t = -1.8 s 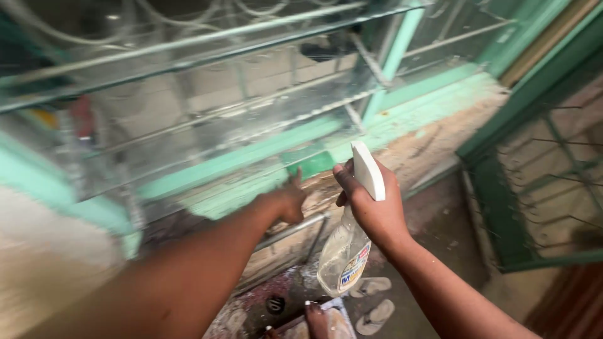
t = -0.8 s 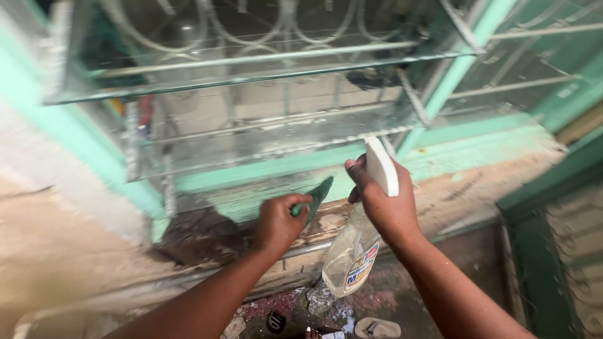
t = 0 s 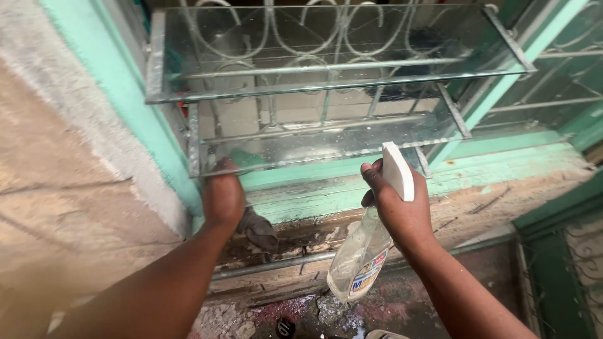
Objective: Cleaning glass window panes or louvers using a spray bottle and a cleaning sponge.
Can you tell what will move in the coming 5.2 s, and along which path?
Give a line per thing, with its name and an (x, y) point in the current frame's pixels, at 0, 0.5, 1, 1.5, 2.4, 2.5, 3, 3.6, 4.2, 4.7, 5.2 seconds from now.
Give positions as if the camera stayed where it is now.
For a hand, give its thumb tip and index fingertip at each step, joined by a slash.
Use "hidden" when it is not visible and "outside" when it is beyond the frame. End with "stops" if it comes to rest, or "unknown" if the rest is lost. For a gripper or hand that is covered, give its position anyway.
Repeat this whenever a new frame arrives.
clear spray bottle with white trigger head: (369, 235) (379, 227) (394, 215) (423, 212) (453, 221) (455, 222) (459, 217) (474, 218) (486, 227) (494, 237) (490, 234)
green scouring sponge: (241, 162) (235, 153) (251, 161) (253, 196) (323, 172) (307, 184) (333, 170) (331, 170) (322, 189) (366, 165) (384, 159)
left hand: (234, 173)/(235, 168) (260, 186)/(257, 174) (272, 182)/(263, 155) (282, 212)/(259, 177) (337, 201)/(332, 161) (325, 214)/(313, 172) (352, 199)/(338, 160) (342, 191)/(337, 165) (334, 202)/(328, 174) (379, 186)/(374, 161) (395, 179)/(390, 149)
right hand: (364, 167)/(371, 176) (376, 165)/(382, 173) (391, 154)/(396, 163) (423, 153)/(428, 161) (454, 154)/(457, 167) (455, 155)/(456, 167) (464, 148)/(462, 161) (479, 149)/(475, 163) (494, 159)/(491, 172) (498, 170)/(493, 184) (476, 179)/(468, 187)

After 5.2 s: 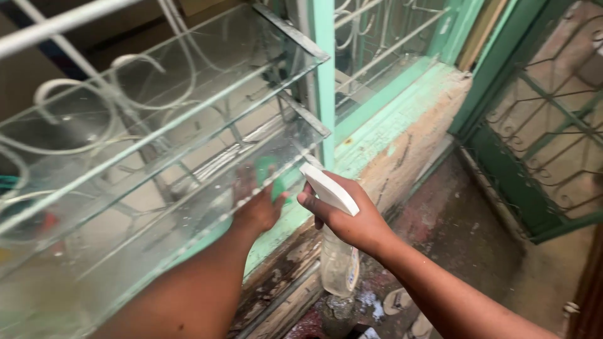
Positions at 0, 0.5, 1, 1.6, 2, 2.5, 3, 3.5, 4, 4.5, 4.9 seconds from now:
clear spray bottle with white trigger head: (337, 240) (362, 235) (379, 232) (388, 234) (386, 232) (384, 233) (382, 237) (382, 237) (385, 240) (373, 244) (340, 248)
green scouring sponge: (267, 177) (270, 166) (296, 164) (316, 181) (295, 156) (268, 218) (308, 174) (272, 207) (242, 199) (246, 237) (158, 310)
left hand: (283, 193)/(266, 166) (292, 169)/(268, 146) (313, 172)/(291, 146) (326, 202)/(304, 165) (305, 159)/(283, 138) (278, 233)/(263, 201) (300, 186)/(309, 160) (286, 221)/(268, 190) (260, 206)/(233, 185) (264, 255)/(248, 229) (136, 317)/(150, 301)
right hand: (299, 196)/(305, 200) (328, 185)/(336, 189) (353, 177)/(357, 183) (362, 176)/(366, 183) (362, 176)/(366, 183) (362, 176)/(366, 182) (360, 177)/(364, 183) (361, 179)/(366, 187) (363, 182)/(368, 188) (347, 187)/(354, 193) (316, 189)/(322, 193)

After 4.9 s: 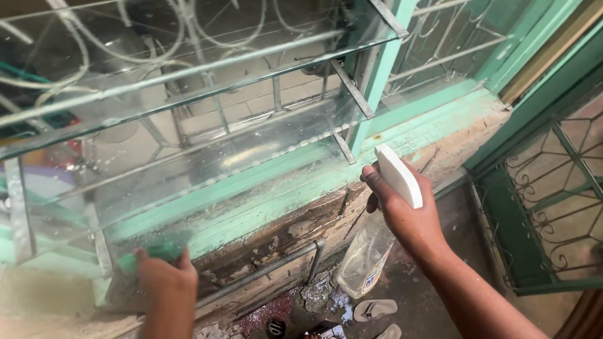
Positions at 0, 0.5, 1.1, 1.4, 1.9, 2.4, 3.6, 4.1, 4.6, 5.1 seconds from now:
clear spray bottle with white trigger head: (373, 235) (371, 241) (381, 241) (413, 245) (421, 244) (432, 249) (370, 243) (400, 251) (371, 248) (343, 251)
green scouring sponge: (156, 253) (236, 202) (232, 198) (317, 161) (269, 192) (278, 188) (212, 209) (296, 179) (267, 236) (266, 241)
left hand: (135, 253)/(150, 243) (221, 206)/(228, 206) (243, 177)/(251, 183) (301, 160)/(306, 170) (224, 213)/(245, 188) (229, 207)/(251, 177) (192, 223)/(198, 193) (268, 192)/(283, 171) (246, 222)/(282, 215) (254, 224)/(277, 225)
right hand: (365, 171)/(368, 178) (357, 180)/(360, 186) (373, 177)/(376, 184) (406, 182)/(407, 190) (423, 179)/(420, 188) (427, 184)/(425, 194) (359, 180)/(361, 186) (390, 188)/(391, 195) (343, 166)/(345, 175) (300, 172)/(305, 173)

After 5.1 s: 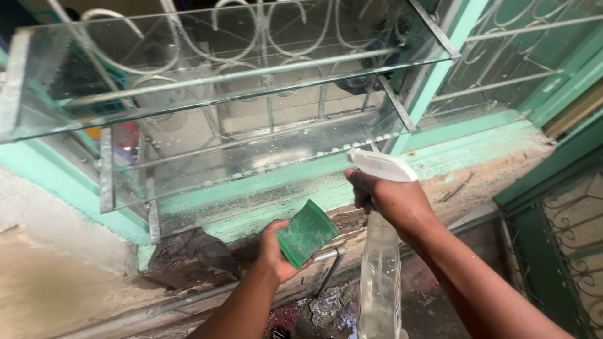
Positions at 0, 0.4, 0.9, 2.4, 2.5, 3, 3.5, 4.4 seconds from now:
clear spray bottle with white trigger head: (381, 254) (405, 257) (422, 264) (290, 276) (273, 281) (242, 268) (323, 251) (455, 269)
green scouring sponge: (307, 234) (305, 200) (281, 220) stops
left hand: (285, 219)/(305, 224) (298, 202)/(280, 200) (304, 198)/(290, 187) (173, 231)/(176, 249) (154, 231)/(162, 242) (182, 213)/(193, 215) (167, 149)/(146, 124) (362, 124)/(346, 91)
right hand: (348, 173)/(350, 175) (373, 179)/(373, 178) (400, 188)/(403, 184) (219, 219)/(240, 233) (203, 228)/(226, 237) (177, 201)/(186, 201) (291, 161)/(298, 168) (444, 163)/(443, 159)

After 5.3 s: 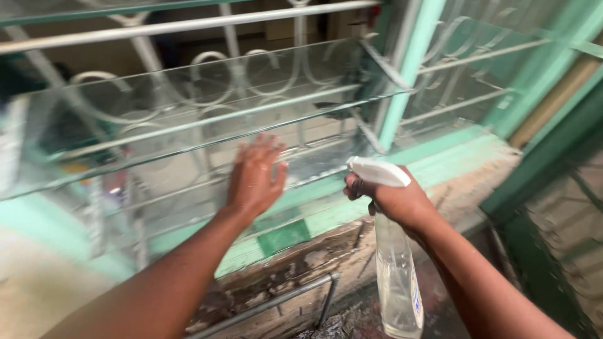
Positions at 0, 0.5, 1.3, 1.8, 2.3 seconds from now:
clear spray bottle with white trigger head: (394, 254) (296, 285) (246, 302) (264, 304) (287, 304)
left hand: (285, 165)/(288, 148) (189, 180)/(171, 155) (188, 211)/(177, 182) (181, 173)/(179, 186) (165, 167)/(163, 186)
right hand: (348, 181)/(348, 184) (241, 220)/(244, 217) (183, 232)/(188, 235) (226, 213)/(227, 199) (248, 219)/(255, 215)

